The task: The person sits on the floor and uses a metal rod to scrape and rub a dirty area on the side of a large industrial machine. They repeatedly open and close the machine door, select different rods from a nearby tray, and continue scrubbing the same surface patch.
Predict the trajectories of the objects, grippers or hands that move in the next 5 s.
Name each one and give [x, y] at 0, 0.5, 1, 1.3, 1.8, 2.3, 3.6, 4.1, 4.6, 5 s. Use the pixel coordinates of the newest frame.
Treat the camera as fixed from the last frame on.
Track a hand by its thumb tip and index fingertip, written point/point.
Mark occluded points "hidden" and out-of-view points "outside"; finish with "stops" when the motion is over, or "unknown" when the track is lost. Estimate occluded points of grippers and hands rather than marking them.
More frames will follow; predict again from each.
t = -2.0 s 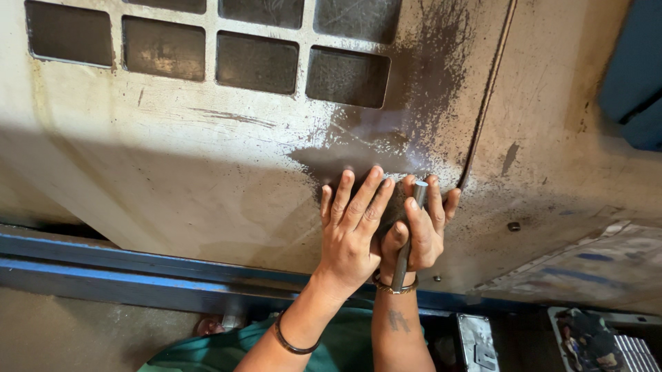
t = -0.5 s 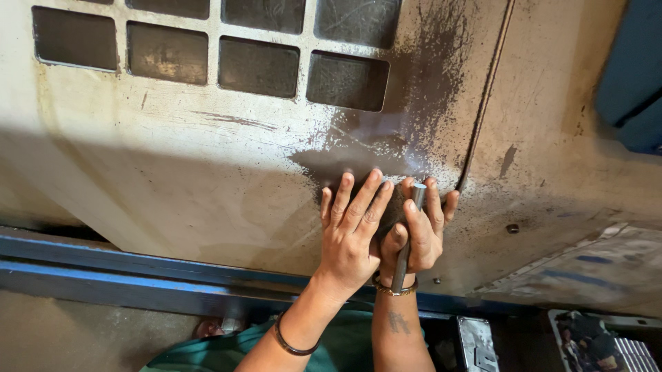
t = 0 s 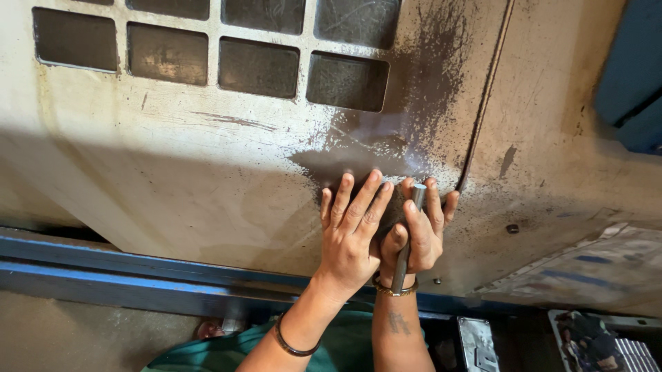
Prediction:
metal rod: [408, 238] [408, 238] [407, 238] [407, 237] [406, 238] [406, 238] [406, 239] [407, 239] [401, 241] [392, 239]
left hand: [398, 221]/[388, 185] [399, 221]/[389, 185] [399, 221]/[390, 186] [399, 222]/[389, 185] [395, 223]/[390, 187] [395, 224]/[388, 188] [397, 223]/[389, 188] [396, 223]/[389, 189] [392, 226]/[392, 193] [375, 221]/[389, 194]
right hand: [402, 226]/[408, 200] [402, 226]/[407, 199] [402, 227]/[406, 199] [402, 227]/[407, 199] [401, 226]/[407, 199] [402, 229]/[406, 200] [401, 227]/[407, 201] [402, 227]/[408, 201] [395, 231]/[399, 207] [385, 223]/[391, 202]

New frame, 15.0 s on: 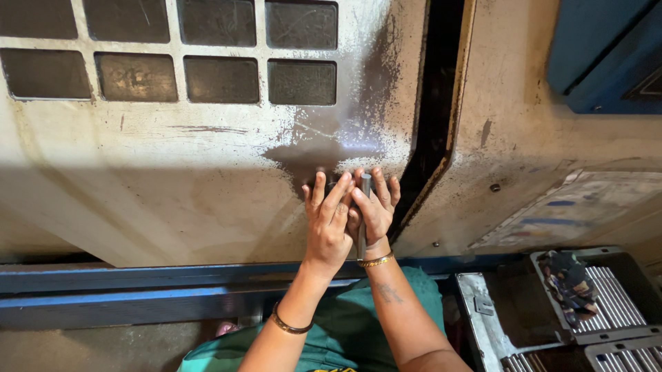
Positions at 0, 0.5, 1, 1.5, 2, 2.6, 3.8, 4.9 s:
sliding machine door with windows: [209, 129] [209, 129] [209, 129] [209, 129] [209, 129] [209, 129] [121, 140] outside
metal rod: [363, 216] [362, 217] [363, 216] [363, 217] [363, 218] [362, 217] [291, 221] [281, 120]
left hand: [350, 206]/[354, 184] [349, 205]/[354, 184] [350, 206]/[353, 185] [346, 206]/[353, 184] [345, 206]/[352, 185] [349, 207]/[352, 186] [271, 212]/[270, 189] [119, 221]/[121, 196]
right hand: [355, 207]/[354, 190] [354, 207]/[354, 191] [354, 207]/[353, 190] [354, 207]/[353, 190] [353, 208]/[353, 191] [355, 209]/[354, 191] [275, 210]/[270, 194] [264, 95]/[254, 99]

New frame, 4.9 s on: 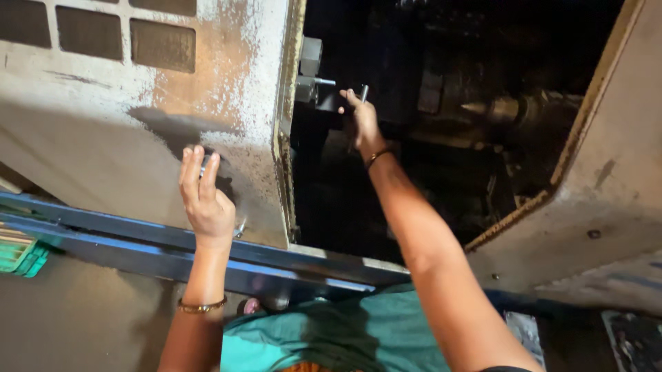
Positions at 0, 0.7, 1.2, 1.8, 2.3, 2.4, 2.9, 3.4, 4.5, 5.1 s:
sliding machine door with windows: [78, 80] [94, 81] stops
metal rod: [359, 114] [366, 86] [349, 78] [337, 77] [337, 72] [337, 73] [333, 72] [334, 73] [346, 87] [346, 87]
metal rod: [324, 82] [356, 100] [335, 97] [367, 96] [340, 83] [340, 83] [335, 84] [336, 85] [384, 175] [395, 202]
left hand: [208, 179]/[216, 155] [206, 179]/[215, 156] [204, 179]/[215, 156] [211, 178]/[221, 155] [222, 170]/[230, 150] [223, 168]/[231, 150] [219, 171]/[227, 152] [220, 172]/[228, 153] [235, 176]/[236, 148] [389, 214]/[391, 211]
right hand: [348, 87]/[337, 90] [398, 76]/[369, 75] [371, 65]/[348, 74] [355, 83]/[366, 80] [329, 76]/[353, 67] [329, 78]/[354, 70] [324, 77]/[351, 66] [322, 76]/[353, 67] [382, 183]/[383, 152] [402, 228]/[389, 174]

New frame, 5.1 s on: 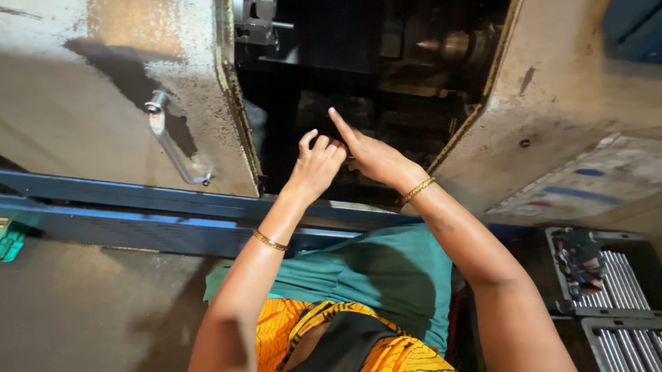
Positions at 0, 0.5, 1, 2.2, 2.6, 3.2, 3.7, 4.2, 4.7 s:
sliding machine door with windows: [15, 14] [15, 14] [15, 14] [119, 31] [184, 44] [282, 57] [278, 53] stops
metal rod: [342, 143] [351, 168] [360, 168] hidden hidden outside [437, 209] [446, 237] [469, 241]
left hand: [339, 158]/[341, 154] [350, 176]/[347, 163] [339, 172]/[333, 165] [239, 144]/[200, 104] [330, 163]/[316, 125] [396, 194]/[410, 164] [402, 224]/[415, 203] [461, 248]/[457, 224] [486, 231]/[478, 227]
right hand: [351, 168]/[331, 111] [358, 179]/[347, 138] [372, 179]/[357, 148] outside outside [652, 207]/outside [438, 227]/[436, 204] [437, 240]/[433, 226] [464, 237]/[461, 222]

